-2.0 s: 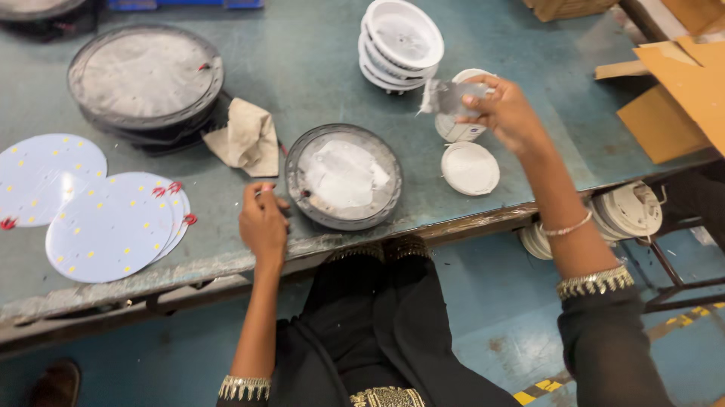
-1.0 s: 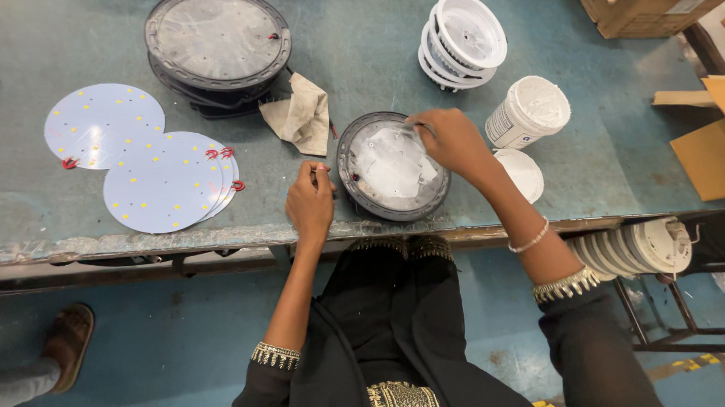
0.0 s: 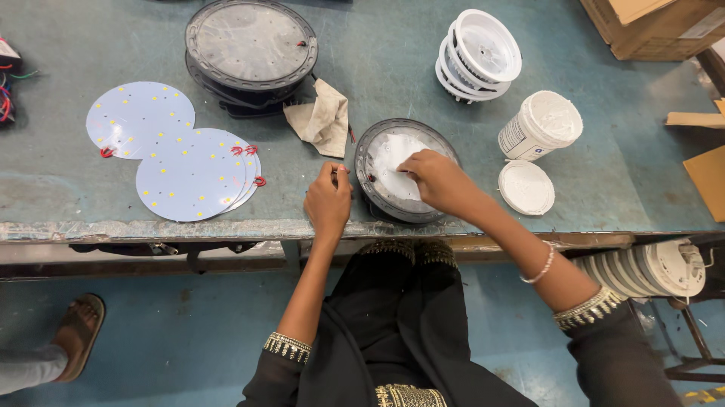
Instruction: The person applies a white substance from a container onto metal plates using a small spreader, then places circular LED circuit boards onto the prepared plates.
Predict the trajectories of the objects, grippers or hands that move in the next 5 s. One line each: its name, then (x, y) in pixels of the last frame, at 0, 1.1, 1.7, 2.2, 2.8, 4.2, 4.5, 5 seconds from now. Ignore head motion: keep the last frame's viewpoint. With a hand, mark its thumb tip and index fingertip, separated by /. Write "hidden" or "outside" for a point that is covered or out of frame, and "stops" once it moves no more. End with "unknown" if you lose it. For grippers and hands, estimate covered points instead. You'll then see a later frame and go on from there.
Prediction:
metal spreader blade: (406, 171) (383, 176) (577, 106) (570, 126) (560, 111) (434, 149) (442, 170) (416, 184)
right hand: (418, 174)/(402, 169) (400, 187)/(382, 176) (586, 107)/(586, 91) (578, 124)/(581, 95) (563, 116)/(571, 106) (445, 158)/(432, 155) (449, 177)/(445, 174) (419, 194)/(428, 193)

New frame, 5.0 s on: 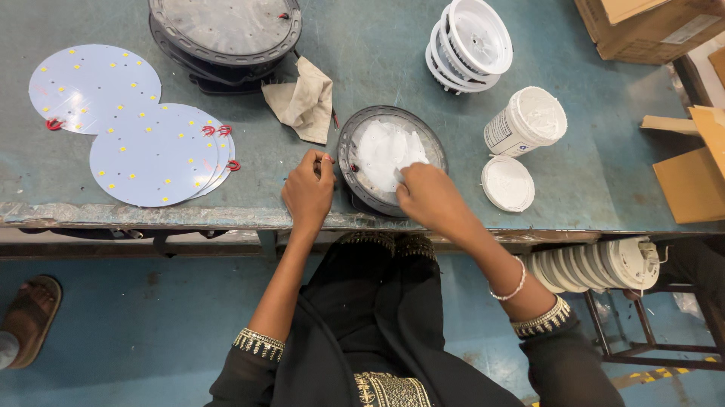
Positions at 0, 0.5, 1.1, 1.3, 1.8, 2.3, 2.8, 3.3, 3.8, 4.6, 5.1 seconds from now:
metal spreader blade: (401, 176) (402, 142) (375, 170) (423, 156) (403, 177) (476, 154) (479, 160) (474, 158) (494, 142) stops
round LED circuit board: (154, 155) (154, 155) (154, 155) (154, 155) (154, 155) (154, 155) (154, 146) (117, 109) (330, 167) (420, 176) (432, 175)
left hand: (327, 156)/(328, 163) (327, 155)/(330, 162) (328, 155)/(331, 162) (328, 154)/(330, 160) (328, 153)/(331, 159) (271, 157)/(227, 139) (223, 150)/(128, 103) (188, 100)/(73, 61) (244, 161)/(319, 126) (365, 137)/(403, 128) (368, 139)/(410, 114)
right hand: (403, 187)/(412, 187) (415, 159)/(399, 147) (390, 183)/(374, 172) (430, 166)/(421, 156) (409, 186)/(407, 185) (480, 162)/(477, 153) (486, 167)/(488, 158) (482, 168)/(483, 157) (507, 161)/(499, 144) (506, 162)/(493, 148) (509, 157)/(489, 144)

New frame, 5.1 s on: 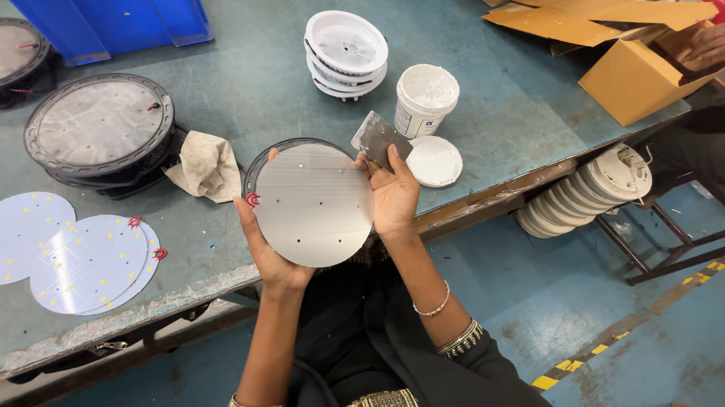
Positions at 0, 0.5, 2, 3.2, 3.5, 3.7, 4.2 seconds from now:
metal spreader blade: (381, 140) (370, 143) (419, 98) (454, 50) (422, 71) (390, 117) (352, 181)
round LED circuit board: (314, 205) (312, 209) (226, 228) (357, 157) (368, 143) (360, 145) (346, 173)
left hand: (237, 201)/(277, 157) (242, 211)/(296, 178) (160, 250)/(195, 204) (303, 147)/(352, 125) (316, 131)/(359, 112) (310, 136)/(353, 112) (305, 165)/(338, 147)
right hand: (396, 149)/(376, 145) (385, 148)/(371, 143) (435, 109)/(423, 100) (468, 52)/(462, 41) (437, 76)/(427, 64) (395, 128)/(388, 106) (375, 201)/(353, 182)

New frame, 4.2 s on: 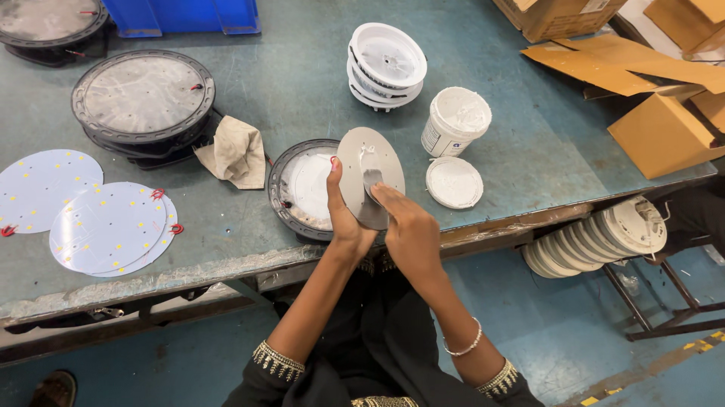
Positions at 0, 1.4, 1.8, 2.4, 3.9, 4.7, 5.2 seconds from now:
metal spreader blade: (374, 187) (410, 173) (388, 202) (383, 210) (389, 229) (387, 207) (411, 203)
round LED circuit board: (370, 177) (378, 206) (372, 208) (373, 215) (366, 199) stops
left hand: (331, 164)/(364, 152) (363, 203)/(373, 177) (349, 201)/(378, 193) (339, 189)/(382, 189) (334, 184)/(372, 174) (331, 188)/(382, 188) (328, 201)/(364, 182)
right hand: (393, 210)/(375, 187) (404, 173)/(401, 159) (396, 211)/(389, 191) (391, 217)/(378, 194) (388, 232)/(380, 213) (394, 215)/(386, 199) (402, 205)/(401, 189)

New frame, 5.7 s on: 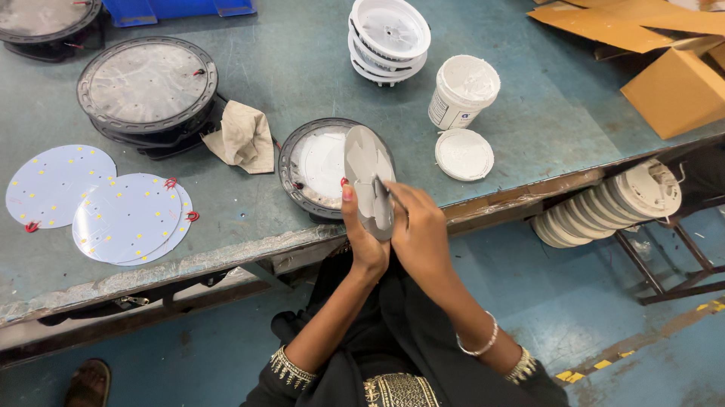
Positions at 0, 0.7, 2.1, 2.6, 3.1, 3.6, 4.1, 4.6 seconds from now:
metal spreader blade: (383, 191) (372, 195) (470, 71) (469, 68) (470, 69) (465, 71) (465, 79) (500, 69)
round LED circuit board: (368, 183) (357, 185) (326, 193) (330, 194) (325, 197) (326, 197) (324, 198) (320, 193)
left hand: (344, 190)/(376, 173) (319, 191)/(353, 166) (280, 196)/(306, 165) (284, 195)/(320, 163) (279, 198)/(308, 167) (279, 196)/(309, 167) (277, 199)/(306, 168) (268, 191)/(302, 158)
right hand: (396, 203)/(388, 183) (393, 211)/(382, 188) (467, 72)/(482, 59) (472, 70)/(484, 57) (474, 67)/(473, 60) (468, 76)/(465, 63) (467, 84)/(459, 73) (503, 72)/(498, 62)

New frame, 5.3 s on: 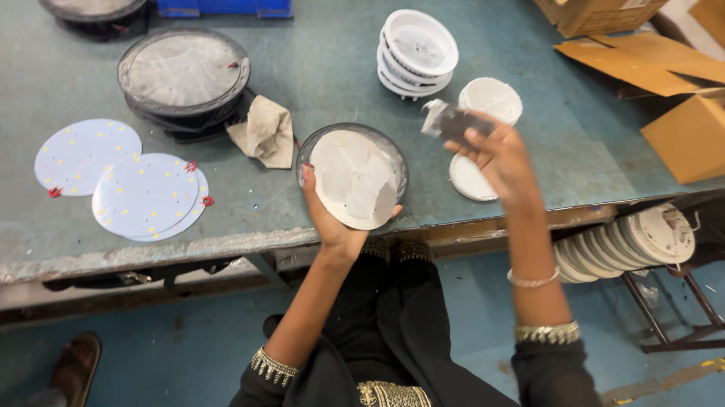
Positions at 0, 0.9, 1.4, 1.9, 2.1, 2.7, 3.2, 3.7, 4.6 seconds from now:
metal spreader blade: (455, 123) (412, 193) (406, 202) (414, 184) (412, 187) (420, 179) (410, 198) (394, 231) (400, 251)
round LED circuit board: (353, 180) (357, 191) (374, 204) (379, 210) (381, 213) (386, 207) (386, 206) (381, 198) (374, 198)
left hand: (305, 173)/(345, 149) (321, 203)/(355, 179) (354, 221)/(368, 183) (365, 220)/(379, 189) (368, 217)/(381, 190) (372, 208)/(383, 184) (372, 195)/(385, 185) (352, 174)/(390, 172) (335, 159)/(384, 158)
right hand: (469, 131)/(464, 111) (408, 195)/(404, 177) (395, 205)/(397, 195) (403, 184)/(403, 181) (400, 188)/(400, 180) (410, 181)/(411, 181) (397, 201)/(399, 182) (398, 233)/(381, 211) (406, 251)/(383, 234)

